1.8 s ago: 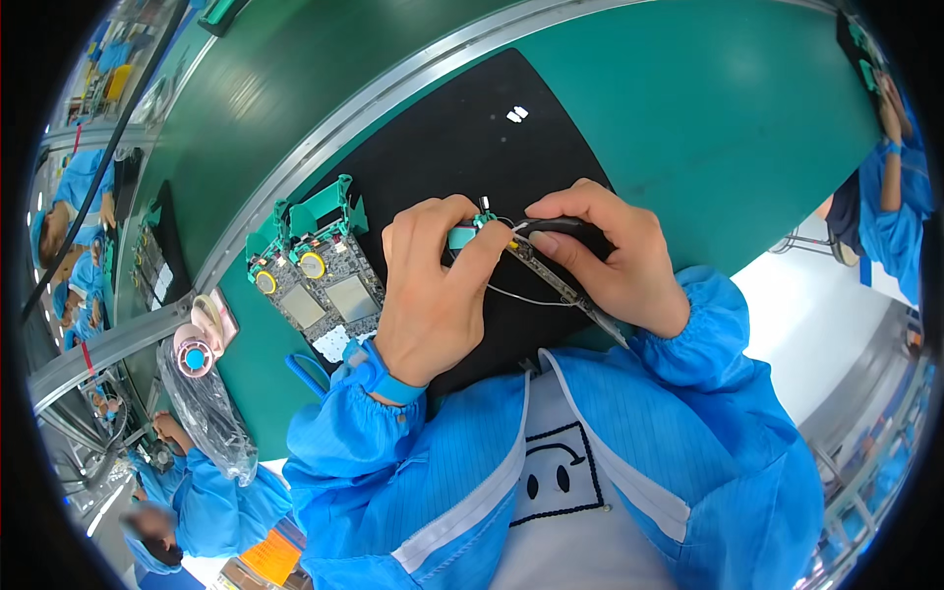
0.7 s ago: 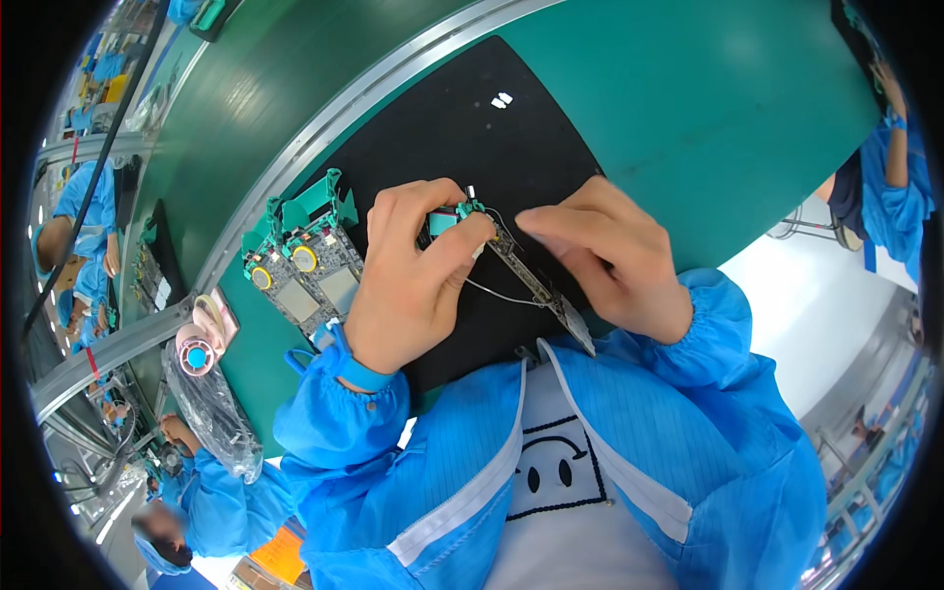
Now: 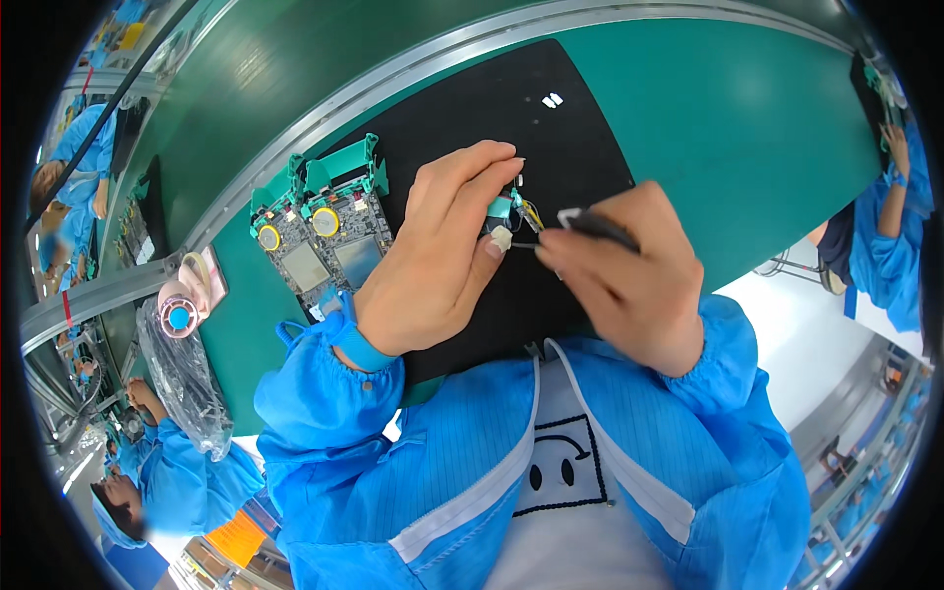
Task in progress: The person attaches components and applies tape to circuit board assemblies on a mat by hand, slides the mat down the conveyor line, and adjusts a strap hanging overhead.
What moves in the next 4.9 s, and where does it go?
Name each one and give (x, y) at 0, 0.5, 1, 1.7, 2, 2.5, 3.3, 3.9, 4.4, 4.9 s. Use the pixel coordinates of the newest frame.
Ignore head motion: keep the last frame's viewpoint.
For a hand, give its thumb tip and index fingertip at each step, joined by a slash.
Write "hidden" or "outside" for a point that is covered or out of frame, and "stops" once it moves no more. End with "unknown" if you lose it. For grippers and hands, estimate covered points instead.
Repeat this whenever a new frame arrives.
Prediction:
circuit board with green housing: (531, 221) (558, 251) (547, 212) (552, 214) (554, 219) (551, 214) (554, 215) (560, 215) (557, 214) (528, 202)
black-handled tweezers: (593, 227) (590, 205) (588, 227) (593, 225) (595, 283) (574, 283) (616, 241) (598, 276) (592, 283) (628, 219)
left hand: (486, 243)/(519, 169) (507, 253)/(517, 197) (511, 290)/(503, 271) (525, 273)/(534, 294) (524, 270)/(534, 287) (526, 266)/(535, 280) (530, 265)/(537, 282) (540, 258)/(541, 268) (542, 259)/(540, 270) (507, 230)/(504, 248)
right hand: (553, 262)/(551, 241) (547, 237)/(552, 226) (551, 273)/(558, 255) (555, 264)/(564, 251) (565, 272)/(565, 256) (549, 261)/(545, 248) (569, 275)/(585, 267) (568, 271)/(575, 249) (567, 272)/(568, 249) (634, 212)/(623, 187)

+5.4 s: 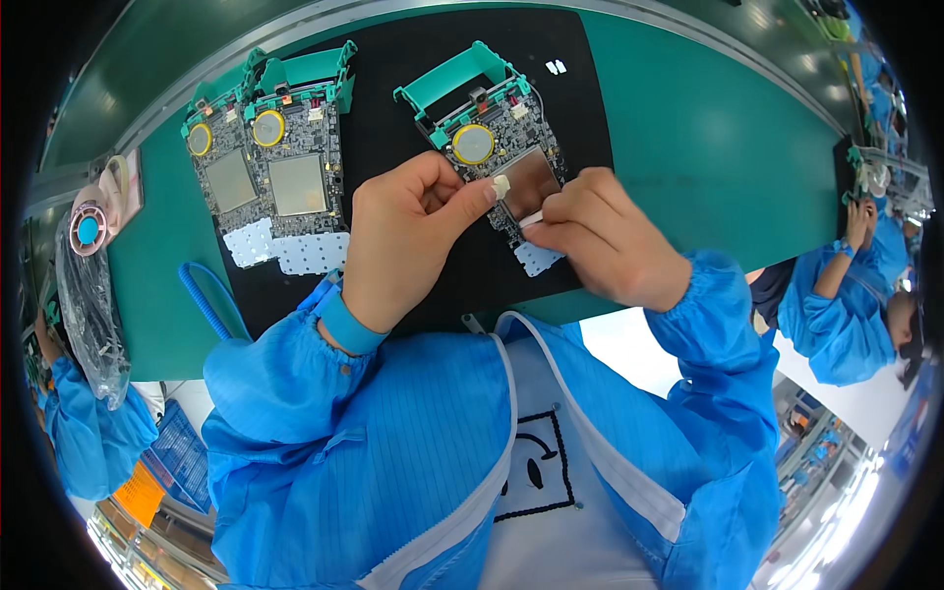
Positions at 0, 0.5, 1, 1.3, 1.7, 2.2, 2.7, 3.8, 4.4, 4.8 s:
circuit board with green housing: (501, 147) (507, 151) (499, 144) (509, 189) (502, 195) (493, 191) (494, 191) (503, 188) (452, 129) (486, 146)
black mat with boards and white scraps: (406, 155) (406, 155) (406, 155) (406, 155) (406, 155) (406, 155) (406, 155) (406, 155) (406, 155) (424, 168)
black-handled tweezers: (538, 218) (575, 219) (538, 229) (613, 189) (557, 175) (553, 169) (555, 169) (554, 155) (485, 145) (643, 222)
left hand: (487, 190)/(467, 205) (481, 191)/(472, 201) (481, 187)/(471, 197) (481, 296)/(483, 285) (484, 130)/(497, 109) (485, 136)/(493, 118) (488, 132)/(492, 119) (497, 127)/(516, 87) (265, 233)/(219, 173) (284, 280)/(231, 214)
right hand: (558, 249)/(537, 228) (548, 225)/(550, 203) (530, 228)/(524, 207) (618, 160)/(616, 138) (559, 150)/(555, 129) (537, 151)/(542, 133) (539, 149)/(539, 131) (552, 138)/(546, 125) (475, 140)/(477, 137) (649, 208)/(634, 199)

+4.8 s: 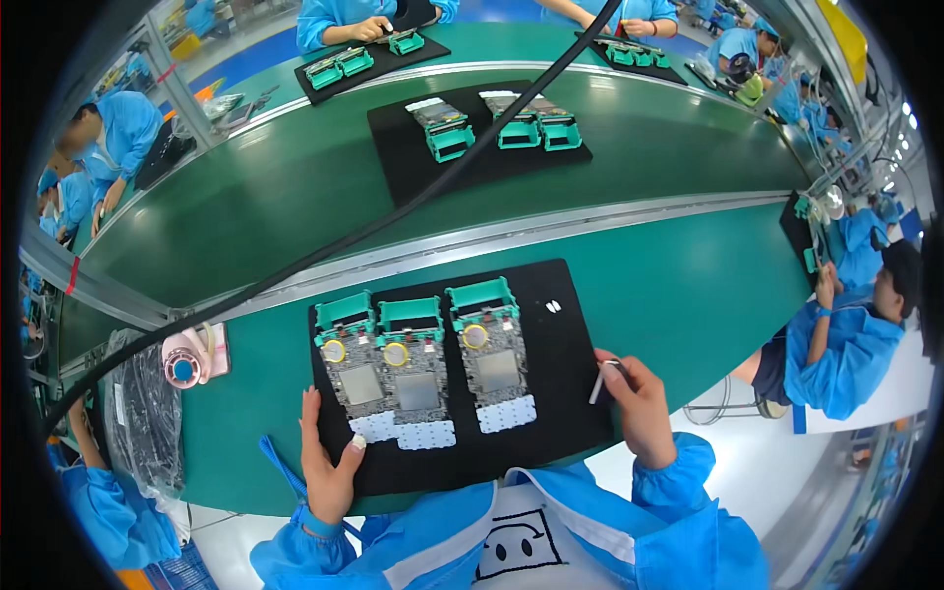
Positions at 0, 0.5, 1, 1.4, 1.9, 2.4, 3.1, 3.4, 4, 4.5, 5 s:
circuit board with green housing: (493, 354) (711, 250) (646, 140) (673, 132) stops
black mat with boards and white scraps: (460, 376) (673, 249) (629, 144) (731, 143) stops
black-handled tweezers: (608, 379) (744, 298) (681, 164) (676, 201) hidden hidden hidden hidden hidden hidden hidden
left hand: (361, 444)/(319, 394) (476, 393)/(458, 345) (493, 383)/(445, 327) unknown
right hand: (608, 369)/(599, 366) (747, 289)/(740, 290) (678, 156)/(682, 158) (673, 197)/(671, 191) (783, 187)/(778, 175) unknown

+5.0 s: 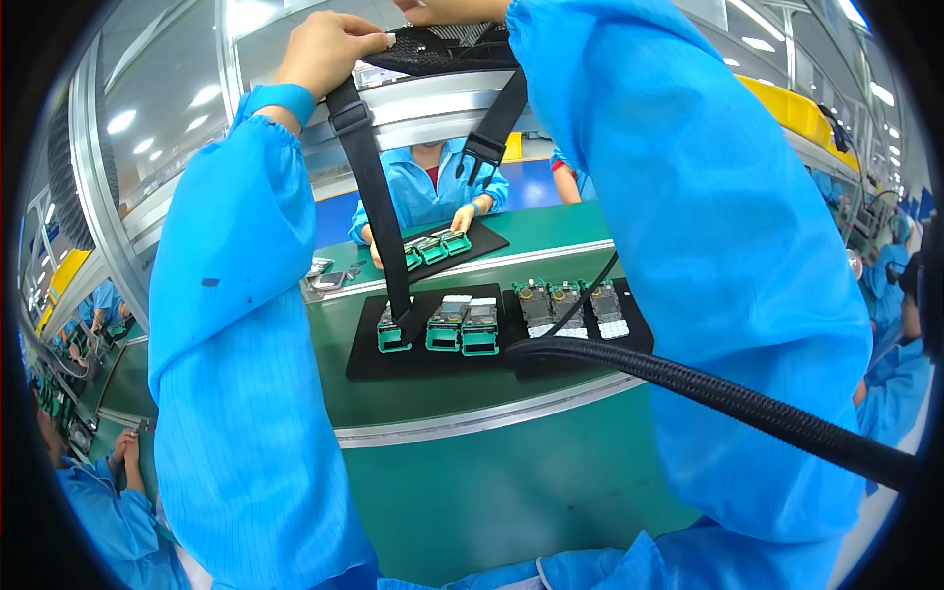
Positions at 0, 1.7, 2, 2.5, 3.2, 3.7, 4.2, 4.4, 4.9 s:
black mesh bag with straps: (443, 50) (486, 42) (493, 42) (497, 35) (643, 71) (645, 72) (664, 66) stops
left hand: (383, 38)/(372, 32) (399, 29)/(391, 33) (413, 33)/(402, 32) (434, 16)/(429, 16) (589, 54)/(573, 50) (586, 50)/(562, 45) (631, 45)/(602, 29) (629, 47)/(607, 32) (621, 44)/(600, 31)
right hand: (408, 15)/(409, 9) (558, 32)/(547, 33) (571, 5)/(560, 1) outside (674, 55)/(675, 52) (694, 57)/(695, 54) (729, 72)/(719, 75) (719, 84)/(709, 87) (722, 40)/(716, 43)

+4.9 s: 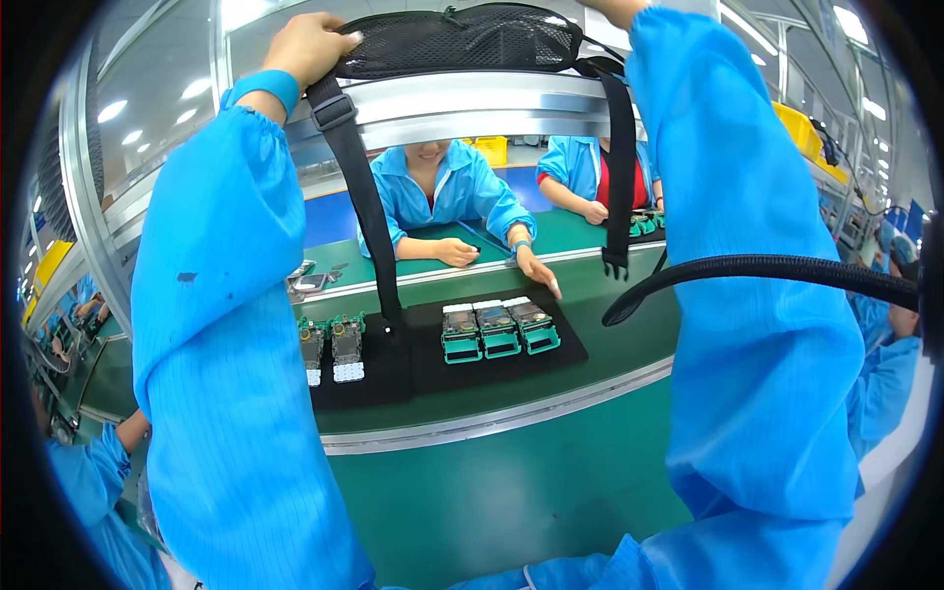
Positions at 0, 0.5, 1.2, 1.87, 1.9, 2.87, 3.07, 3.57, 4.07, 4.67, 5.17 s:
black-handled tweezers: hidden hidden hidden hidden hidden (733, 396) (710, 422) (683, 435) (680, 430) (694, 430) (737, 334)
black mesh bag with straps: (454, 41) (458, 44) (497, 37) (508, 47) (503, 47) hidden hidden (591, 49) (644, 66) hidden hidden
left hand: (352, 35)/(339, 28) (348, 42)/(335, 44) (374, 27)/(353, 27) (405, 14)/(390, 18) (399, 16)/(385, 20) unknown
right hand: outside (518, 10)/(524, 8) outside/(604, 4) (612, 58)/(612, 66) (611, 57)/(611, 65) (718, 389)/(715, 392) (700, 417)/(687, 405) (671, 429)/(660, 422) (670, 430)/(659, 426) (690, 410)/(676, 416) (735, 327)/(728, 326)

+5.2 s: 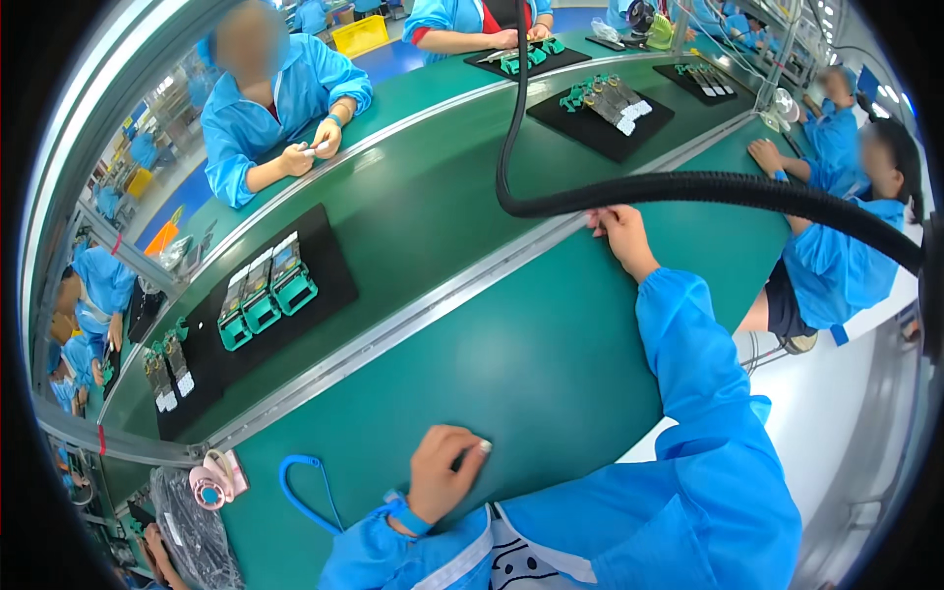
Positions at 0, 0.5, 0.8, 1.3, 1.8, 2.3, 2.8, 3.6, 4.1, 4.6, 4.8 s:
black-handled tweezers: (602, 221) (628, 169) hidden hidden hidden hidden hidden hidden hidden (694, 126) (701, 126)
black mat with three boards: (602, 114) (602, 114) (599, 117) (543, 138) (421, 201) (433, 187) stops
left hand: (481, 452)/(477, 448) (533, 447)/(529, 442) (536, 451)/(537, 439) (542, 441)/(543, 430) (536, 440)/(537, 426) (546, 418)/(540, 397) (650, 386)/(669, 359) (667, 372)/(679, 341) (680, 365)/(686, 334) (684, 359)/(686, 329) (686, 354)/(691, 324)
right hand: (598, 212)/(586, 210) (617, 180)/(615, 169) (619, 159)/(623, 141) (533, 189)/(536, 188) (398, 297)/(385, 294) (697, 156)/(694, 141) (695, 146)/(690, 139) (694, 135)/(690, 123) stops

